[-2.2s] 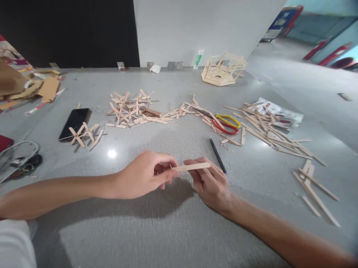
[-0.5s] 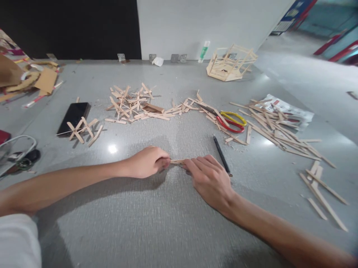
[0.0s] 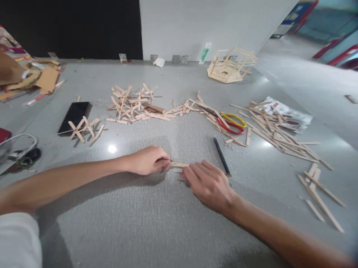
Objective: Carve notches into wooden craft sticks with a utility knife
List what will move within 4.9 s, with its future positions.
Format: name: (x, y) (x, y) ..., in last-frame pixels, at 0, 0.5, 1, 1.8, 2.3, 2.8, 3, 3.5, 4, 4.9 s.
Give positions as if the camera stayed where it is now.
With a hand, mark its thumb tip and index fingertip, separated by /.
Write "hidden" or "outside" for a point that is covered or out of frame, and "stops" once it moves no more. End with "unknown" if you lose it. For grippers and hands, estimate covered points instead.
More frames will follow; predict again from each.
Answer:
left hand: (169, 163)/(162, 172) (172, 165)/(161, 171) (172, 164)/(162, 171) (174, 163)/(162, 172) (174, 162)/(165, 166) stops
right hand: (181, 172)/(188, 179) (190, 169)/(181, 162) (191, 171)/(180, 163) (193, 171)/(182, 162) (188, 167)/(181, 163) (188, 166)/(181, 162) (190, 167)/(183, 162) (192, 168)/(181, 161) (191, 166)/(189, 171) (190, 163)/(188, 169)

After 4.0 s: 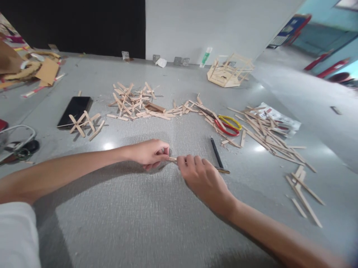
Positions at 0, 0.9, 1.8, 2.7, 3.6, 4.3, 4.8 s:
notched wooden craft stick: (173, 159) (175, 159) (174, 159) (173, 158) (177, 151) (199, 172) (195, 168)
slim utility knife: (202, 165) (201, 164) (201, 165) (201, 168) (195, 159) hidden hidden
left hand: (175, 159)/(165, 160) (173, 161)/(165, 161) (173, 160)/(165, 162) (173, 161)/(165, 162) (175, 156)/(168, 160) (172, 172)/(192, 166) (173, 172)/(184, 165)
right hand: (189, 163)/(186, 169) (188, 161)/(185, 167) (188, 161)/(186, 169) (189, 162)/(186, 169) (184, 157)/(187, 157) (196, 171)/(187, 164) (189, 169)/(180, 168)

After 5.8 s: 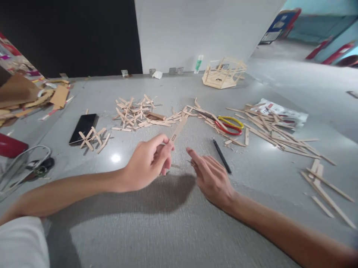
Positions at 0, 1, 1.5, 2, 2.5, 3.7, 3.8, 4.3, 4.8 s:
notched wooden craft stick: (177, 131) (181, 168) (180, 170) (180, 172) (180, 175) stops
slim utility knife: hidden hidden hidden (207, 177) hidden (209, 181) (209, 181) (210, 184) (211, 184)
left hand: (175, 146)/(172, 155) (180, 170)/(173, 181) (178, 172)/(171, 182) (180, 174)/(169, 183) (179, 173)/(166, 184) stops
right hand: (195, 164)/(188, 150) (200, 172)/(187, 164) (203, 178)/(186, 168) (203, 178)/(187, 170) (205, 182)/(186, 172) (202, 179)/(187, 173) (202, 180)/(187, 173) (199, 183)/(186, 174) (201, 180)/(189, 173)

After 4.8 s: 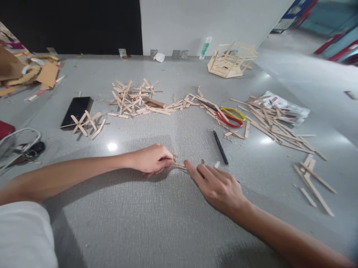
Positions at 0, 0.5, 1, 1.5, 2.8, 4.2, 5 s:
notched wooden craft stick: (179, 166) (178, 166) (177, 165) (179, 164) (184, 159) (181, 168) (181, 168)
slim utility knife: (208, 173) (207, 172) (208, 178) (209, 173) (194, 166) (205, 168) (211, 171)
right hand: (198, 170)/(187, 162) (196, 170)/(185, 164) (192, 172)/(184, 164) (195, 168)/(186, 159) (194, 166)/(195, 171) (193, 167)/(198, 172) (194, 168)/(199, 173)

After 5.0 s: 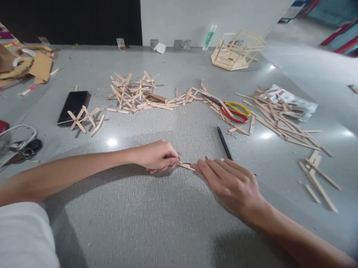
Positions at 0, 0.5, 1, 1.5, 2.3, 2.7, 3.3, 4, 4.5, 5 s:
slim utility knife: (215, 169) (217, 176) (207, 163) (208, 164) (214, 164) (215, 166) (213, 165) (216, 165) (207, 172) (208, 172)
right hand: (198, 166)/(202, 171) (198, 168)/(201, 175) (191, 159)/(196, 170) (194, 160)/(197, 167) (196, 164)/(203, 171) (198, 164)/(201, 172) (193, 164)/(200, 169) (200, 165)/(200, 166) (189, 167)/(191, 174) (192, 167)/(190, 172)

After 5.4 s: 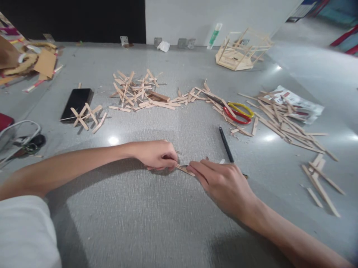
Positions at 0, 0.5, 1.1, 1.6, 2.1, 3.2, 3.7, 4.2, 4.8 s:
slim utility knife: (211, 171) (213, 170) (217, 178) (210, 167) (207, 166) (212, 167) (211, 166) (208, 165) (208, 165)
right hand: (192, 169)/(194, 173) (190, 168)/(196, 177) (203, 171)/(195, 175) (188, 163)/(194, 176) (189, 167)/(194, 174) (192, 167)/(196, 172) (188, 162)/(198, 175) (188, 167)/(194, 173) (187, 168)/(193, 173)

